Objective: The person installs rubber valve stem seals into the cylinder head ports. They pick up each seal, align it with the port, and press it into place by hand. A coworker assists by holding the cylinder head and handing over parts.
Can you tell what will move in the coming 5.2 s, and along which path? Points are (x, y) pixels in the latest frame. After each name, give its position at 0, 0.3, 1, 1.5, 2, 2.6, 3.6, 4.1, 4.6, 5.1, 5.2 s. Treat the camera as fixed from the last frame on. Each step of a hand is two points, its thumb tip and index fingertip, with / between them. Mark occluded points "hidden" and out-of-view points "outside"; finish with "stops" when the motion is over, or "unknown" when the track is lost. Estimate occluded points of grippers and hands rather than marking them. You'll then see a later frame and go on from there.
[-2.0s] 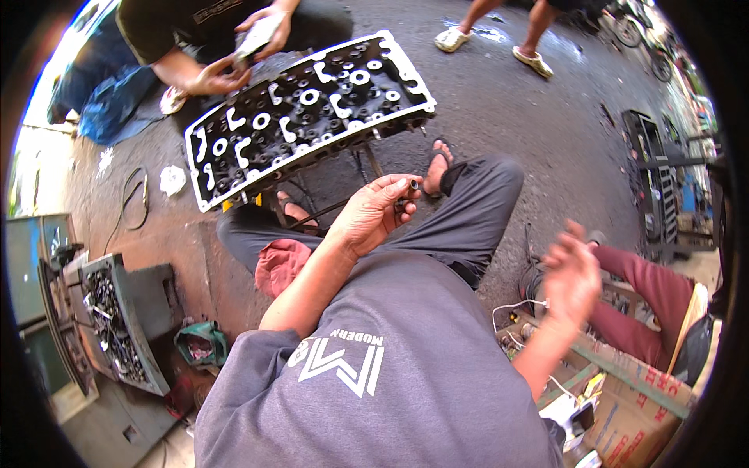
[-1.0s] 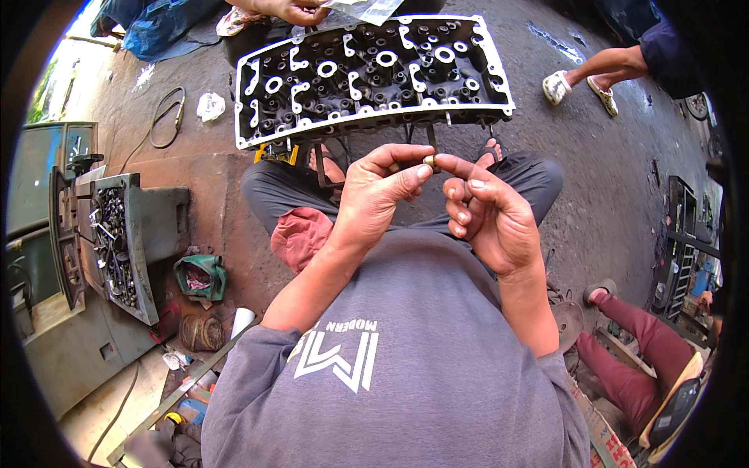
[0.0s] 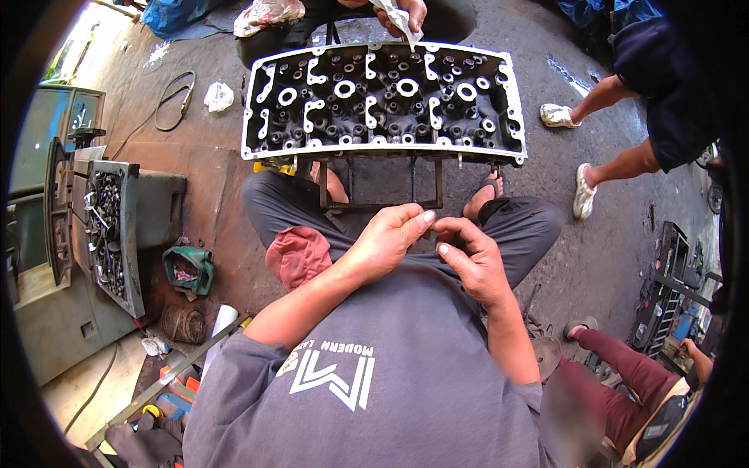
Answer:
small rubber valve stem seal: (432, 223) (440, 210) hidden hidden hidden hidden hidden hidden hidden hidden hidden
left hand: (431, 213)/(426, 237) (435, 216)/(428, 208) (413, 84)/(409, 73) (407, 89)/(396, 78) (408, 93)/(399, 84) (403, 92)/(398, 84) (294, 219)/(294, 213) (293, 229)/(292, 219) (285, 235)/(287, 225) (284, 218)/(287, 214) (286, 211)/(289, 208)
right hand: (442, 248)/(436, 228) (471, 218)/(452, 210) (567, 206)/(565, 201) (565, 205)/(565, 199) (566, 205)/(565, 199) (564, 208)/(565, 202) (430, 82)/(433, 79) (444, 84)/(438, 82) (458, 68)/(477, 64) (429, 91)/(476, 75) (427, 91)/(476, 74)

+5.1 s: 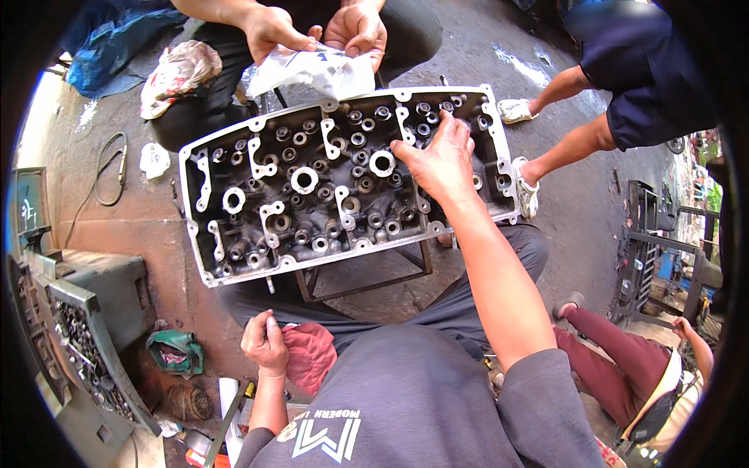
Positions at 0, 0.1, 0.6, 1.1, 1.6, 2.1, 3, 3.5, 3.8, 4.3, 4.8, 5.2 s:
left hand: (268, 320)/(270, 314) (269, 317)/(271, 312) (404, 147)/(394, 141) (395, 141)/(385, 135) (407, 140)/(396, 128) (363, 128)/(363, 127) (258, 290)/(269, 287) (242, 303)/(251, 298) (243, 303)/(252, 297) (343, 326)/(356, 324) (508, 324)/(507, 309) (526, 332)/(524, 324)
right hand: (400, 147)/(451, 114) (397, 147)/(450, 113) (403, 133)/(455, 106) (404, 134)/(434, 120) (404, 129)/(438, 113) (398, 140)/(424, 121) (394, 139)/(421, 72) (402, 133)/(410, 74) (399, 131)/(408, 75) (570, 275)/(565, 267) (609, 395)/(613, 393) outside

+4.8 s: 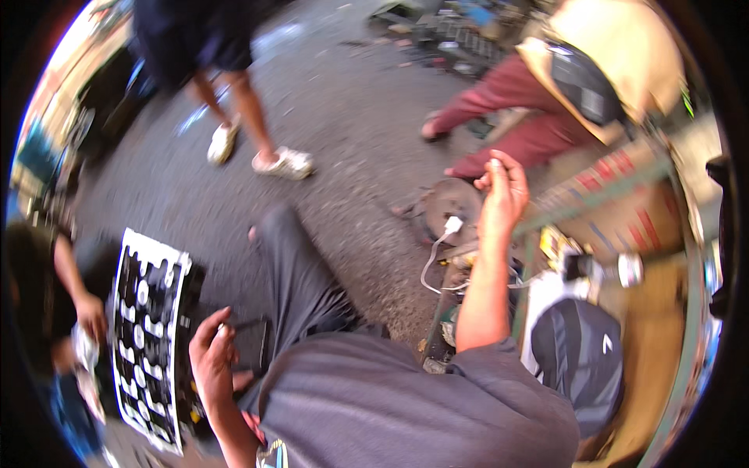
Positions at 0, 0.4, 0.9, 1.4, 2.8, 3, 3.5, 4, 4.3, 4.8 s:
small rubber valve stem seal: hidden (247, 321) (240, 336) (240, 332) (189, 345) (184, 350) (190, 348) hidden hidden hidden
left hand: (222, 325)/(228, 311) (234, 313)/(237, 307) (227, 324)/(233, 324) (228, 325)/(231, 320) (204, 353)/(183, 345) (198, 358)/(177, 351) (198, 355)/(186, 350) (209, 347)/(203, 346) (192, 341)/(211, 347) (177, 350)/(179, 353)
right hand: (494, 162)/(495, 154) (646, 207)/(653, 202) (641, 189)/(647, 178) (641, 183)/(644, 174) (232, 336)/(197, 328) (224, 350)/(191, 332) (222, 351)/(194, 338) (226, 343)/(213, 340) (216, 347)/(198, 349) (192, 300)/(186, 303)

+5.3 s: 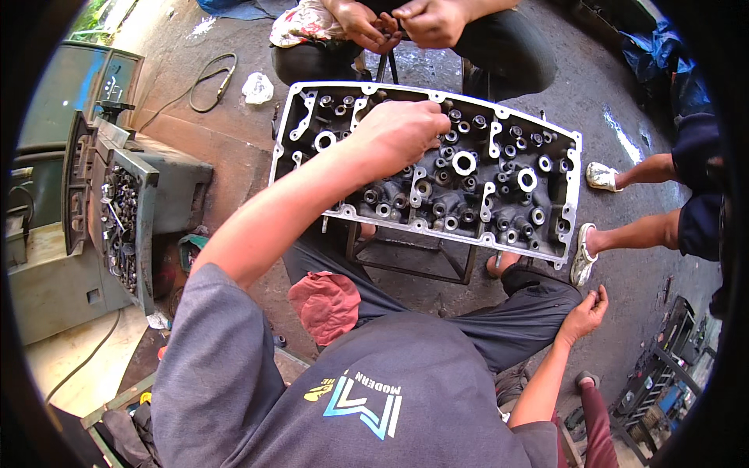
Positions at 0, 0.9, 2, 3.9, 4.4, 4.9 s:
left hand: (434, 143)/(436, 136) (437, 145)/(439, 143) (323, 265)/(322, 259) (452, 143)/(455, 139) (437, 142)/(436, 139) (441, 141)/(441, 140)
right hand: (595, 293)/(601, 286) (589, 291)/(593, 284) (468, 146)/(485, 141) (571, 289)/(575, 282) (574, 302)/(577, 292) (575, 302)/(578, 291)

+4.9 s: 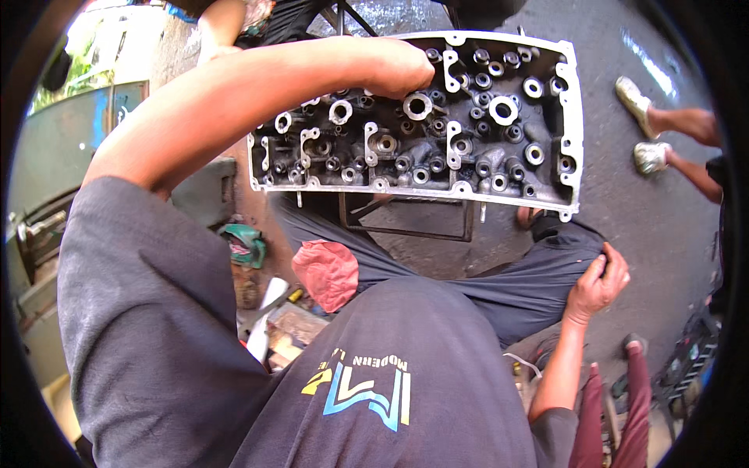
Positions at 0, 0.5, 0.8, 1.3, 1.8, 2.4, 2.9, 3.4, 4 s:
left hand: (403, 88)/(404, 88) (371, 251)/(383, 245) (411, 238)/(417, 246) (406, 201)/(412, 205) (402, 193)/(409, 196) (402, 194)/(408, 197) (403, 203)/(408, 206) stops
right hand: (604, 260)/(608, 246) (619, 269)/(628, 256) (628, 380)/(641, 372) outside outside outside outside outside outside

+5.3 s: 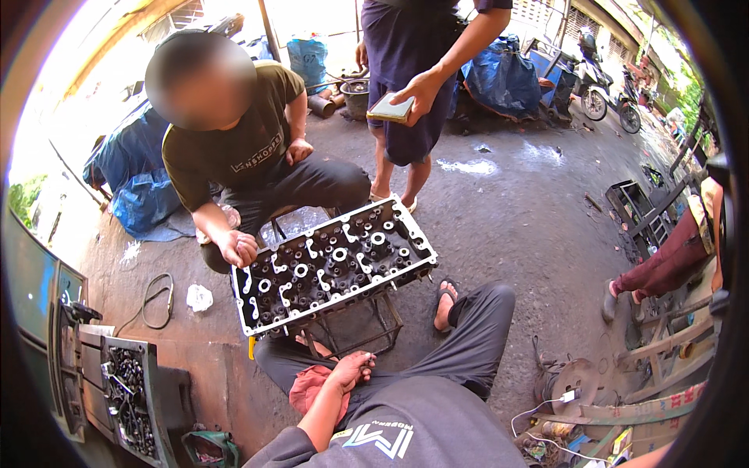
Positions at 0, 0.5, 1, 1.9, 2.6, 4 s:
small rubber valve stem seal: hidden hidden hidden (379, 312) (386, 320) (392, 327)
left hand: (368, 354)/(373, 357) (369, 354)/(374, 358) (373, 352)/(378, 353) (380, 323)/(374, 304) (372, 314)/(385, 320) (393, 330)/(388, 330)

